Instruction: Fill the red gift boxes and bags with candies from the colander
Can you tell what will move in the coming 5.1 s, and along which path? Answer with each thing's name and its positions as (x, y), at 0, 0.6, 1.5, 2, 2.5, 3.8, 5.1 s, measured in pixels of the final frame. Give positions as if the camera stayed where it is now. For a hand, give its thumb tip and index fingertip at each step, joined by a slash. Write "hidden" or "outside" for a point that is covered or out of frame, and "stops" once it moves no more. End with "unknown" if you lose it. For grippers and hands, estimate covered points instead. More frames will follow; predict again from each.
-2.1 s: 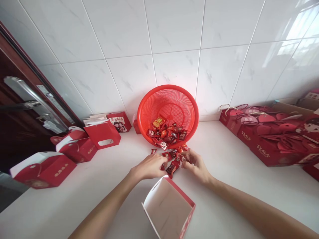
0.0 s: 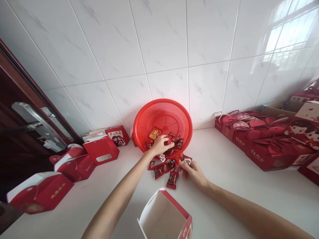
red candy packet with gold label: hidden hidden hidden hidden hidden (150, 152) (172, 163)
left hand: (172, 145)/(171, 144) (165, 137)/(164, 135) (166, 147)/(166, 139) (176, 159)/(177, 157) (179, 167)/(178, 161) (145, 152)/(152, 149) (172, 156)/(174, 153)
right hand: (179, 160)/(181, 171) (180, 160)/(181, 167) (180, 161)/(179, 160) (179, 166)/(178, 161) (178, 168)/(177, 164) (178, 166)/(178, 170) (178, 162)/(178, 164)

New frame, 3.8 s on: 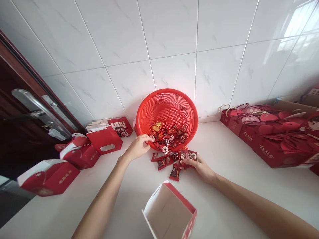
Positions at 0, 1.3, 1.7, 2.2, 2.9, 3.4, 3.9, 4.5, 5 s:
red gift box with white interior: (169, 212) (169, 212) (169, 212) (169, 212) (169, 212) (169, 212) (179, 216) (185, 207) (186, 205)
bunch of red wrapped candies: (188, 157) (189, 157) (190, 155) (191, 158) (193, 152) (199, 143) (199, 165) (196, 175) (186, 191)
red candy packet with gold label: (153, 143) (175, 156) (176, 157) (180, 160) (184, 155) (194, 156) (183, 186) (182, 223) hidden
small dark red wrapped candy: (155, 157) hidden hidden (153, 155) (155, 150) (176, 215) (176, 207) (176, 207) hidden
left hand: (148, 143)/(154, 140) (176, 148)/(177, 146) (171, 145)/(173, 143) (155, 158)/(149, 162) (165, 155)/(160, 156) (171, 214)/(174, 205) (171, 205)/(178, 199) (174, 176)/(177, 179) unknown
right hand: (181, 159)/(181, 162) (182, 155)/(181, 157) (181, 157)/(182, 158) (183, 156)/(189, 160) (186, 153)/(187, 154) (192, 145)/(190, 142) (183, 174)/(181, 164) (178, 190)/(182, 177) (179, 176)/(186, 184)

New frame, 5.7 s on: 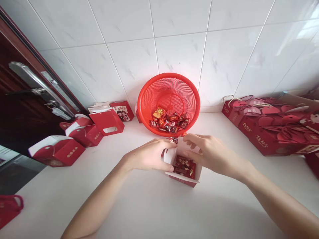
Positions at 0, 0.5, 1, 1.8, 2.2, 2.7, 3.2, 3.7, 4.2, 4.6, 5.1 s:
red gift box with white interior: (183, 165) (181, 165) (181, 166) (182, 168) (186, 172) (192, 177) (200, 176) (202, 173) (204, 171) (211, 169) (298, 176)
left hand: (175, 171)/(180, 149) (171, 164)/(179, 144) (173, 158)/(171, 156) (174, 154)/(188, 150) (181, 162)/(188, 158) (187, 162)/(191, 162) (200, 186)/(195, 158) (203, 185)/(198, 160) (207, 190)/(200, 157) (206, 187)/(198, 141) (206, 204)/(221, 192)
right hand: (187, 149)/(185, 149) (194, 159)/(186, 148) (196, 160)/(199, 164) (195, 165)/(194, 173) (193, 163)/(195, 171) (196, 160)/(198, 171) (206, 163)/(205, 166) (205, 157)/(208, 167) (207, 161)/(207, 163) (219, 164)/(218, 163) (313, 168)/(312, 167)

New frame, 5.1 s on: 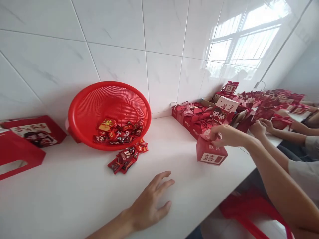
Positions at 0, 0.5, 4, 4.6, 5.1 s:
red gift box with white interior: (211, 149) (231, 140) hidden hidden hidden
right hand: (214, 142)/(214, 142) (234, 133)/(232, 135) unknown

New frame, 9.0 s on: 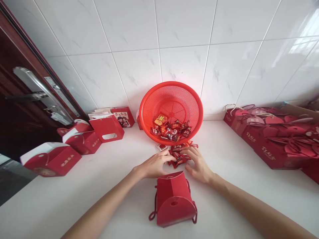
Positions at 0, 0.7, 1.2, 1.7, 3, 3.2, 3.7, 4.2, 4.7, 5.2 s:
small handful of red wrapped candies: hidden (186, 159) (192, 147) (195, 149) (189, 155) stops
left hand: (174, 174)/(176, 164) (166, 161)/(175, 153) (184, 161)/(188, 157) (185, 165)/(189, 154) (187, 155)/(185, 144) (186, 157)/(186, 145) (163, 133)/(169, 130) (164, 133)/(172, 129) (168, 138)/(170, 134) (171, 133)/(172, 127)
right hand: (188, 163)/(179, 156) (181, 161)/(181, 159) (196, 144)/(195, 145) (195, 147)/(194, 143) (184, 152)/(185, 151) (185, 152)/(185, 151) (184, 153)/(188, 159) (184, 153)/(186, 159) (184, 154)/(186, 159) (182, 157)/(184, 154)

